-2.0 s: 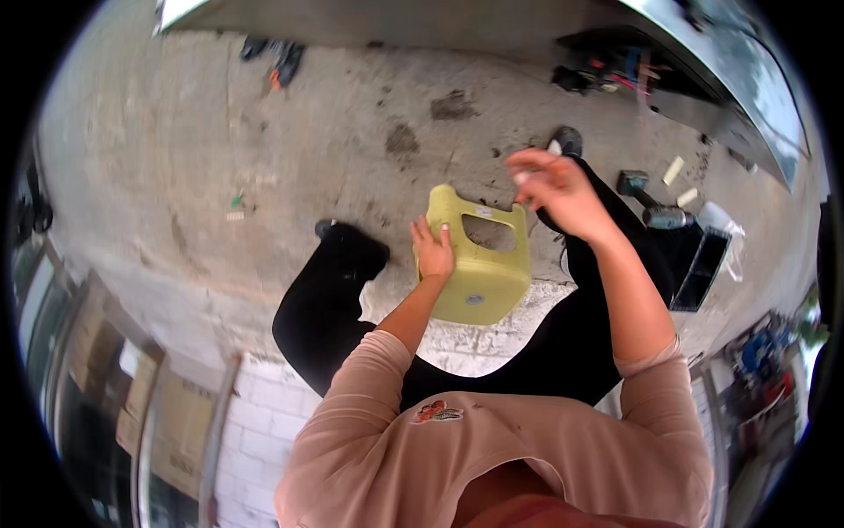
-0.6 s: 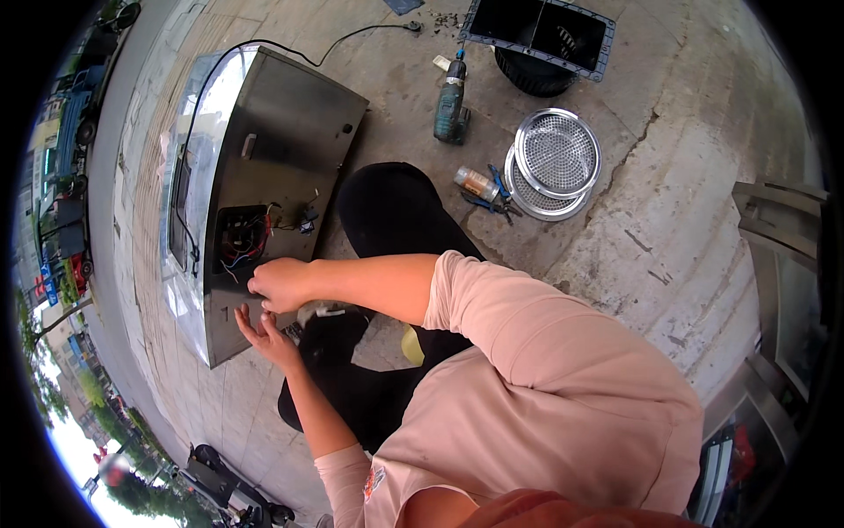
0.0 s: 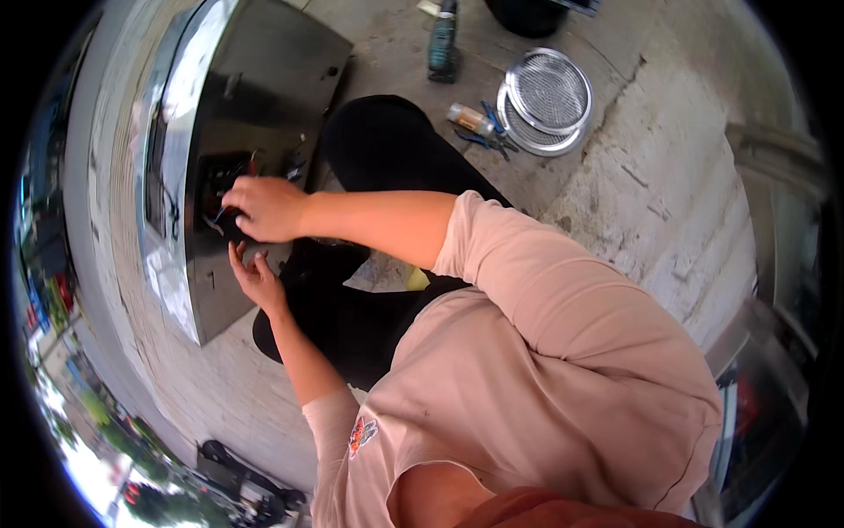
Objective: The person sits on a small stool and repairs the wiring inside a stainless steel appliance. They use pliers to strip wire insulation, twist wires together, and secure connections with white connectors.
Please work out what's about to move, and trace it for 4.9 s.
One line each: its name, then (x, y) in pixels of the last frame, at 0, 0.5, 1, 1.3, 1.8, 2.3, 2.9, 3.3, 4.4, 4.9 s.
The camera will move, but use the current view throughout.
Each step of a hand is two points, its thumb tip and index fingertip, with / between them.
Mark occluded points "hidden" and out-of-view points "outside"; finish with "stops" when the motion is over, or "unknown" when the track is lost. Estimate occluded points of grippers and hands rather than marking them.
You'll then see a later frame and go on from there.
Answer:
grey cable with colored wire ends: (221, 207) (221, 207) (221, 207) (224, 210) (226, 212) (230, 204) (230, 208) (238, 219) (272, 229) (261, 223)
left hand: (258, 255)/(231, 243) (271, 257)/(259, 245) (208, 233)/(221, 227) (212, 215)/(223, 212) (213, 230)/(231, 218) (229, 205)/(236, 210) (234, 205)/(238, 211) (227, 216)/(234, 217) (276, 235)/(266, 233) (269, 233)/(266, 231)
right hand: (243, 219)/(233, 204) (258, 159)/(251, 144) (265, 179)/(258, 168) (271, 180)/(264, 169) (274, 171)/(269, 160) (271, 162)/(267, 150) (265, 130)/(263, 121) (267, 140)/(265, 130) (283, 216)/(281, 212) (306, 150)/(306, 138)

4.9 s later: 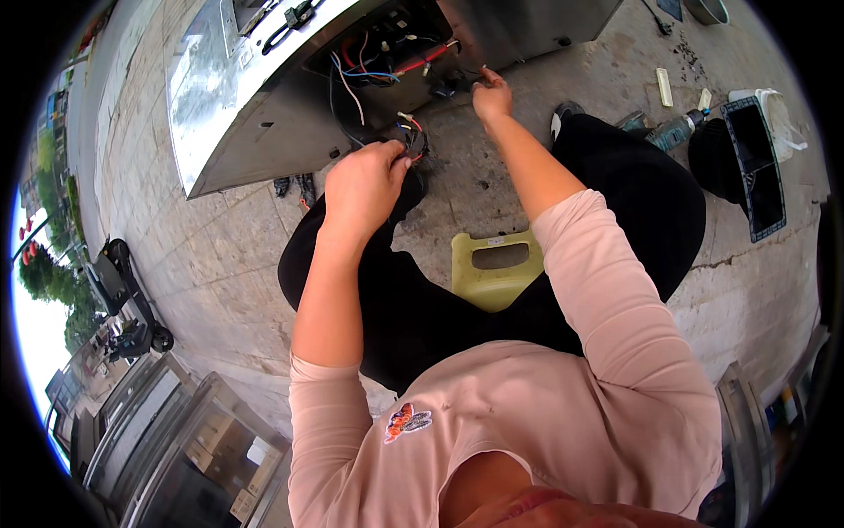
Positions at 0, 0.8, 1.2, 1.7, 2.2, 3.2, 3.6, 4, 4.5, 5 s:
grey cable with colored wire ends: (404, 140) (413, 140) (420, 137) (417, 146) (388, 120) (393, 134) (400, 133) (379, 143) (402, 123) (370, 125)
blue-handled wire stripping pliers: hidden hidden hidden hidden (675, 281) (614, 201) (620, 200) (616, 209) (749, 212) (419, 143)
left hand: (406, 162)/(399, 153) (403, 168)/(403, 149) (405, 161)/(409, 142) (399, 161)/(390, 145) (376, 130)/(383, 110) (387, 152)/(390, 137) (388, 149)/(391, 136) (366, 159)/(367, 147) (399, 131)/(407, 119) (346, 110)/(365, 102)
right hand: (473, 82)/(480, 70) (422, 113)/(427, 116) (436, 131)/(436, 136) (431, 132)/(429, 132) (761, 206)/(763, 178) (616, 206)/(629, 206) (613, 203)/(622, 205) (613, 208)/(619, 207) (771, 240)/(772, 234) (478, 200)/(484, 189)

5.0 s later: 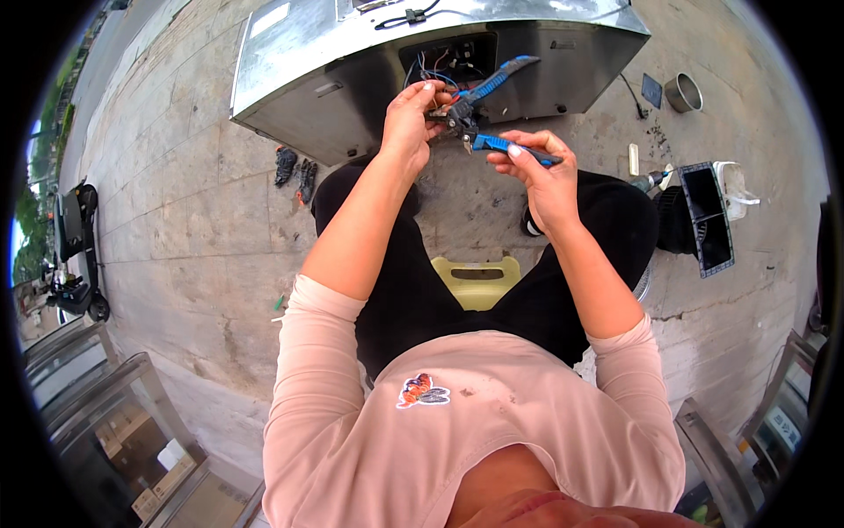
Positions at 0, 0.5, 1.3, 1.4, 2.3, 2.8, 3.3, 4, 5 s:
grey cable with colored wire ends: (438, 100) (437, 101) (436, 80) (430, 77) (419, 74) (441, 74) (446, 76) (444, 75) (454, 98)
blue-handled wire stripping pliers: (472, 116) (461, 124) (480, 147) (489, 138) (533, 82) (486, 77) (495, 68) (523, 65) (486, 133)
left hand: (429, 83)/(442, 84) (438, 90)/(449, 92) (433, 80)/(451, 84) (427, 78)/(446, 79) (409, 71)/(428, 71) (439, 80)/(457, 78) (446, 82)/(465, 79) (444, 85)/(453, 83) (454, 107)/(452, 102)
right hand: (510, 147)/(514, 143) (515, 176)/(494, 133) (519, 180)/(513, 117) (520, 181)/(513, 116) (520, 123)/(500, 95) (474, 102)/(472, 78) (469, 101)/(475, 79) (526, 89)/(508, 72) (486, 160)/(479, 152)

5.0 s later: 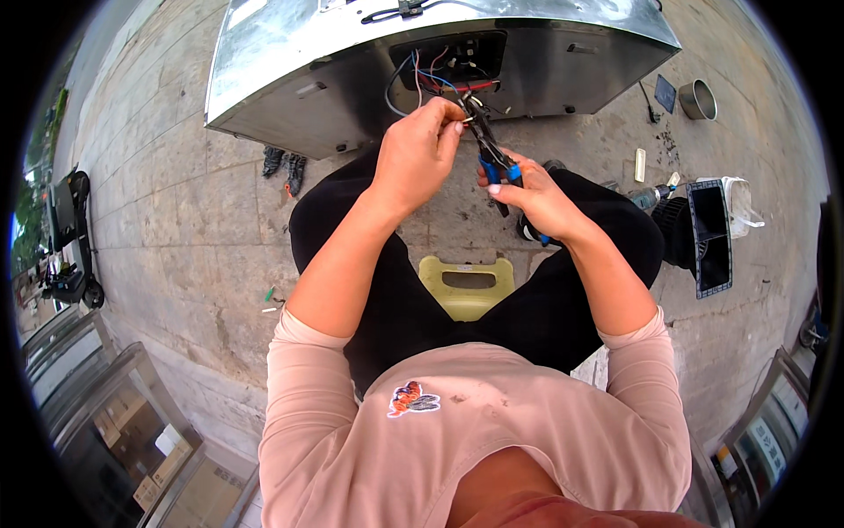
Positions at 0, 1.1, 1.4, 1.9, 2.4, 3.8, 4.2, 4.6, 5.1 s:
grey cable with colored wire ends: (456, 114) (466, 118) (467, 119) (462, 118) (458, 118) (465, 114) (457, 123) (460, 126) (450, 140)
blue-handled wire stripping pliers: (489, 147) (491, 143) (493, 143) (497, 146) (491, 150) (509, 167) (534, 132) (548, 123) outside
left hand: (455, 124)/(453, 117) (468, 125)/(468, 115) (471, 125)/(467, 116) (458, 117)/(457, 99) (463, 126)/(454, 90) (471, 134)/(457, 93) (469, 141)/(459, 113) (467, 148)/(461, 131) (457, 177)/(458, 169)
right hand: (488, 190)/(481, 175) (482, 174)/(469, 148) (482, 174)/(469, 154) (491, 186)/(477, 157) (482, 193)/(473, 164) (496, 175)/(509, 149) (521, 152)/(509, 142) (528, 137)/(523, 122) (588, 7)/outside

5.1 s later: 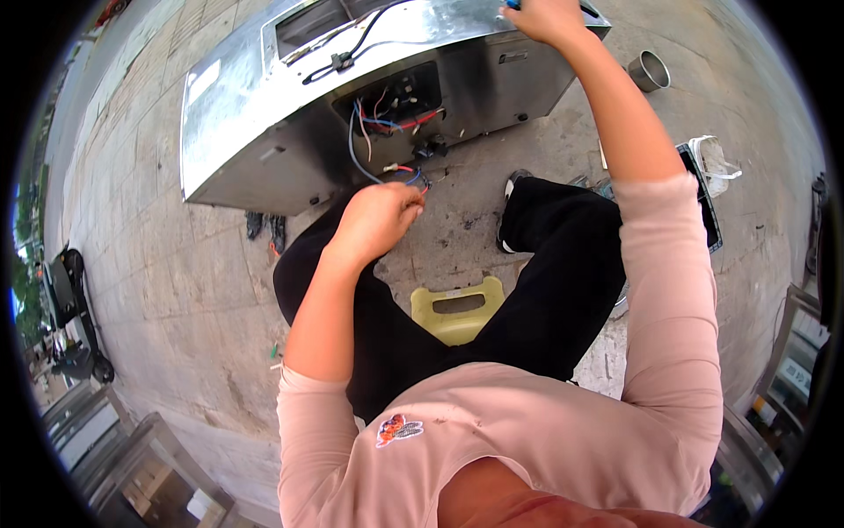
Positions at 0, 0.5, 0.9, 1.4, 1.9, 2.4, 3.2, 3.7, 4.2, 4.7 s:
grey cable with colored wire ends: (406, 177) (386, 179) (368, 177) (405, 159) stops
clear plastic jar with tan label: hidden hidden (578, 233) (563, 234) (673, 199) (487, 267) (478, 260) (457, 269) (491, 259) (475, 256)
round silver jar lid: hidden hidden (592, 247) (613, 239) (648, 224) (459, 299) (466, 287) (460, 291) (484, 280) (453, 281)
left hand: (416, 212)/(415, 204) (417, 204)/(417, 198) (406, 198)/(410, 189) (441, 202)/(459, 171) (551, 292)/(586, 247) (470, 335)/(462, 282) (470, 333)/(489, 265) (489, 285)/(470, 260) (476, 316)/(521, 290) (466, 253)/(467, 275)
right hand: (507, 15)/outside outside (589, 252)/(598, 244) (562, 241)/(576, 231) (691, 225)/(670, 191) (478, 314)/(472, 244) (484, 305)/(492, 263) (489, 297)/(504, 272) (502, 296)/(514, 256) (494, 285)/(501, 257)

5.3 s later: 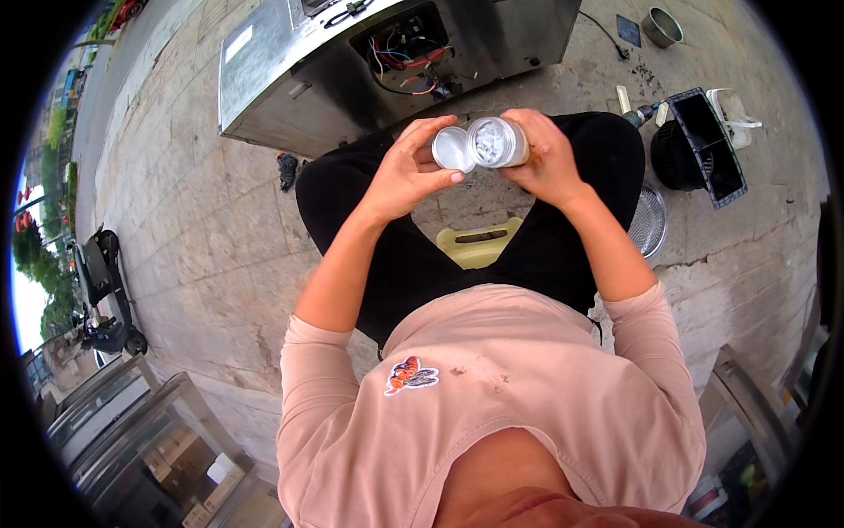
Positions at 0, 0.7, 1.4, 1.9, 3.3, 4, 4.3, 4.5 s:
clear plastic jar with tan label: (500, 143) (515, 119) (540, 108) (648, 84) (601, 195) hidden hidden hidden
round silver jar lid: (454, 149) (478, 132) (484, 126) (501, 93) (499, 129) (493, 110) (486, 91) hidden
small white wire connector: hidden hidden hidden hidden hidden (510, 100) (544, 69) (538, 72)
left hand: (465, 178)/(456, 119) (493, 156)/(477, 105) (498, 155)/(480, 97) (514, 115)/(498, 67) (499, 130)/(499, 123) (514, 104)/(509, 98) (549, 73)/(541, 62) (538, 79)/(534, 67)
right hand: (505, 160)/(507, 119) (545, 117)/(512, 86) (560, 110)/(535, 72) (615, 103)/(631, 57) (604, 223)/(618, 218) (669, 124)/(674, 117) (547, 56)/(536, 58) (542, 65)/(531, 65)

